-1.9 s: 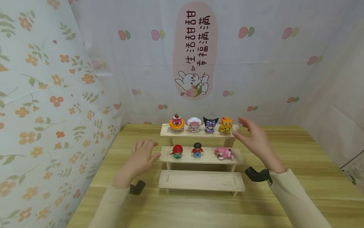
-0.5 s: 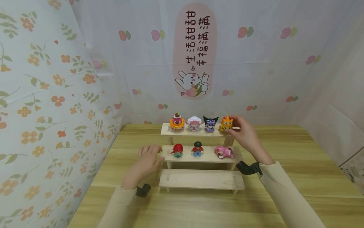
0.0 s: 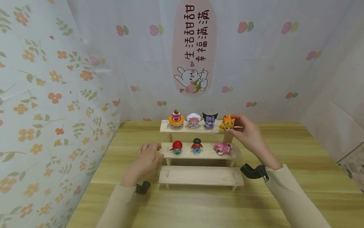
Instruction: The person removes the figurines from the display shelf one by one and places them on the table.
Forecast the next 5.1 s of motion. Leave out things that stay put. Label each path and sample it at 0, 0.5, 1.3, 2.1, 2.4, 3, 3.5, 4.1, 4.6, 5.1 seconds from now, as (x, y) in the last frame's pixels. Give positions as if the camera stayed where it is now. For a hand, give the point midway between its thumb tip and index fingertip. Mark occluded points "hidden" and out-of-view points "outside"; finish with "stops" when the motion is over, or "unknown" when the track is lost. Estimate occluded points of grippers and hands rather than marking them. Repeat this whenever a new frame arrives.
orange spiky creature figurine: (227, 123) (228, 135) (237, 172) (235, 204) (232, 202) (230, 197) stops
right hand: (231, 125) (231, 138) (240, 176) (237, 207) (235, 206) (234, 202) (232, 201) (236, 188) (233, 165) (231, 147)

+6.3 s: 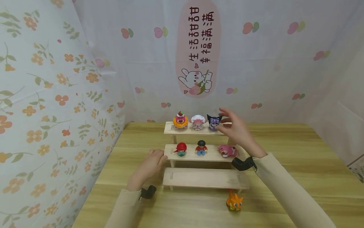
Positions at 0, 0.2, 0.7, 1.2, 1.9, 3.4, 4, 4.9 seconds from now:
black and purple Kuromi figurine: (214, 122) (214, 122) (214, 122) (216, 122) (217, 130) (218, 177) (217, 195) (215, 199)
right hand: (220, 118) (217, 119) (217, 121) (219, 121) (221, 130) (220, 176) (217, 196) (215, 201)

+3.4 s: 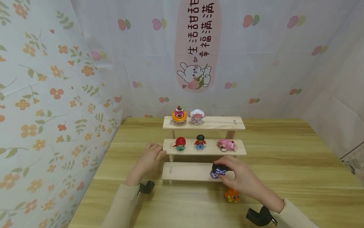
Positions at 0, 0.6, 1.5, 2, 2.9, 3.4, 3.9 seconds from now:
black and purple Kuromi figurine: (218, 171) (216, 189) (214, 193) stops
right hand: (219, 171) (216, 190) (214, 195) (212, 194) (213, 157) (210, 136) (206, 122)

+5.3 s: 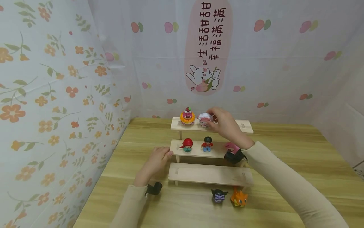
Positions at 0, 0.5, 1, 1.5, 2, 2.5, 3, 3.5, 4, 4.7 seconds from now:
pink figurine with white hat: (205, 120) (208, 121) (207, 129) (203, 146) (201, 168) (200, 189) (200, 195) stops
right hand: (209, 119) (212, 121) (212, 130) (206, 147) (203, 170) (200, 188) (198, 197) (197, 188) (201, 154) (197, 121)

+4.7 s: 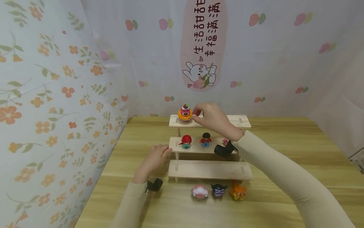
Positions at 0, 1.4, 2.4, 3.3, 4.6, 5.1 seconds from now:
pink bear figurine in orange ring: (185, 113) (181, 120) (174, 164) (173, 190) stops
right hand: (195, 117) (183, 116) (175, 160) (175, 187) (197, 174) (221, 164)

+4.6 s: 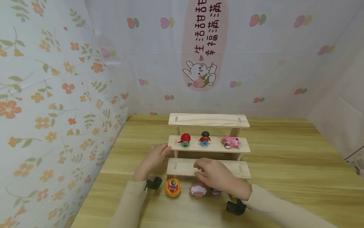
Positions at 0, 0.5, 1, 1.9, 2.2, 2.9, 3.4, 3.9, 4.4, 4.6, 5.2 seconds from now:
reclining pink bear figurine: (231, 142) (231, 142) (230, 143) (231, 149) (231, 161) (231, 199) (228, 210) stops
right hand: (197, 172) (220, 163) (238, 141) (238, 150) (238, 163) (236, 202) (234, 215) (233, 213) (232, 203) (229, 192) (221, 158)

